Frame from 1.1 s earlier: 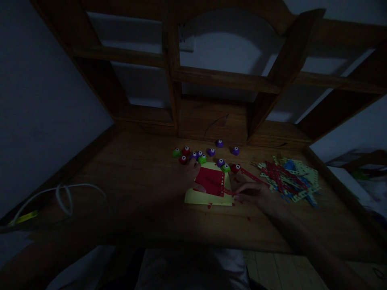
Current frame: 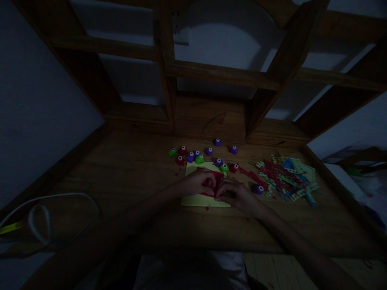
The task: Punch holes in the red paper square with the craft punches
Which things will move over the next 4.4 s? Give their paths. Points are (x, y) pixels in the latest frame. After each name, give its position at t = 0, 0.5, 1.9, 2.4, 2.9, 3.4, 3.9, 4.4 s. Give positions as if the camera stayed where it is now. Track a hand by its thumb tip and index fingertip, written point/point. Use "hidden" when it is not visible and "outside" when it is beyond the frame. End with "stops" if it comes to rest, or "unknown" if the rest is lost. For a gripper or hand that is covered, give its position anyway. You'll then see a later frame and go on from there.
red paper square: (211, 183) (211, 184) hidden (241, 206) (249, 213) stops
right hand: (219, 201)/(218, 199) (225, 204)/(223, 205) (257, 192)/(252, 186) (250, 208)/(247, 213) (256, 211)/(265, 229) (256, 213)/(261, 228) (258, 216)/(254, 219) (258, 218)/(256, 224)

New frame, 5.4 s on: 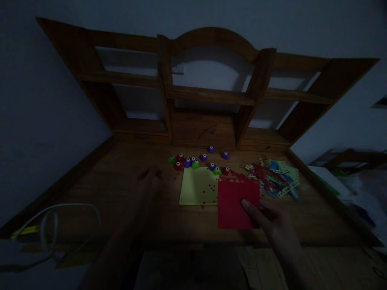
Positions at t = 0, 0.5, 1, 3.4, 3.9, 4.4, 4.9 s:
red paper square: (238, 204) (233, 222) (234, 241) (276, 256) (199, 181) (203, 181) (203, 184)
right hand: (245, 202)/(243, 209) (241, 220)/(236, 220) (242, 242)/(234, 236) (298, 259)/(286, 249) (203, 187)/(198, 184) (206, 188)/(207, 188) (208, 196)/(207, 196)

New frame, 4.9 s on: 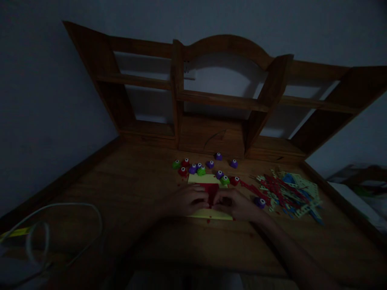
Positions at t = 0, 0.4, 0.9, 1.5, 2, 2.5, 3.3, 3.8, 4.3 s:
left hand: (208, 206)/(205, 208) (206, 206)/(202, 208) (206, 207)/(201, 209) (212, 211)/(209, 202) (204, 214)/(203, 199) (199, 213)/(204, 199) (211, 209)/(204, 198) (208, 211)/(206, 200) (198, 208)/(204, 201)
right hand: (215, 208)/(214, 208) (214, 206)/(215, 206) (214, 207)/(215, 206) (214, 208)/(216, 201) (217, 211)/(226, 206) (223, 213)/(232, 209) (219, 209)/(230, 211) (215, 211)/(226, 210) (223, 214)/(233, 218)

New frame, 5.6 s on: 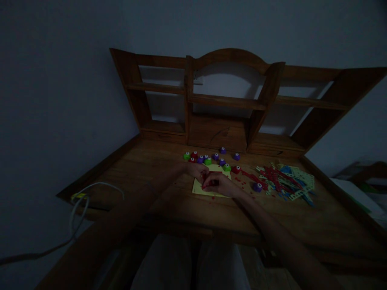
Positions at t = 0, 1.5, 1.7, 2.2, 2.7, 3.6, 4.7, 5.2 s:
narrow red punched paper strip: hidden hidden hidden (213, 188) (214, 189) (219, 195) (235, 179) hidden
left hand: (203, 186)/(208, 181) (206, 186)/(208, 180) (205, 189)/(206, 183) (207, 190)/(207, 183) (206, 190)/(207, 181) (207, 191)/(207, 180) (206, 191)/(207, 180) (214, 177)/(210, 175)
right hand: (206, 190)/(205, 189) (213, 194)/(210, 191) (213, 191)/(210, 189) (217, 192)/(214, 190) (220, 192)/(216, 189) (225, 193)/(222, 192) (239, 182)/(238, 182) (290, 180)/(293, 176)

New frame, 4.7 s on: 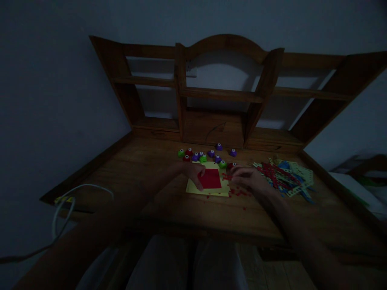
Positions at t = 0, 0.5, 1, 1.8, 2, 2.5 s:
red paper square: (210, 179) (209, 179) (209, 178) (203, 161) (208, 163) (207, 176)
left hand: (200, 190)/(202, 178) (208, 175)/(205, 173) (207, 176)/(203, 171) (196, 162)/(193, 163) (199, 164)/(197, 165) (201, 170)/(200, 169)
right hand: (234, 180)/(234, 179) (288, 176)/(291, 172) unknown

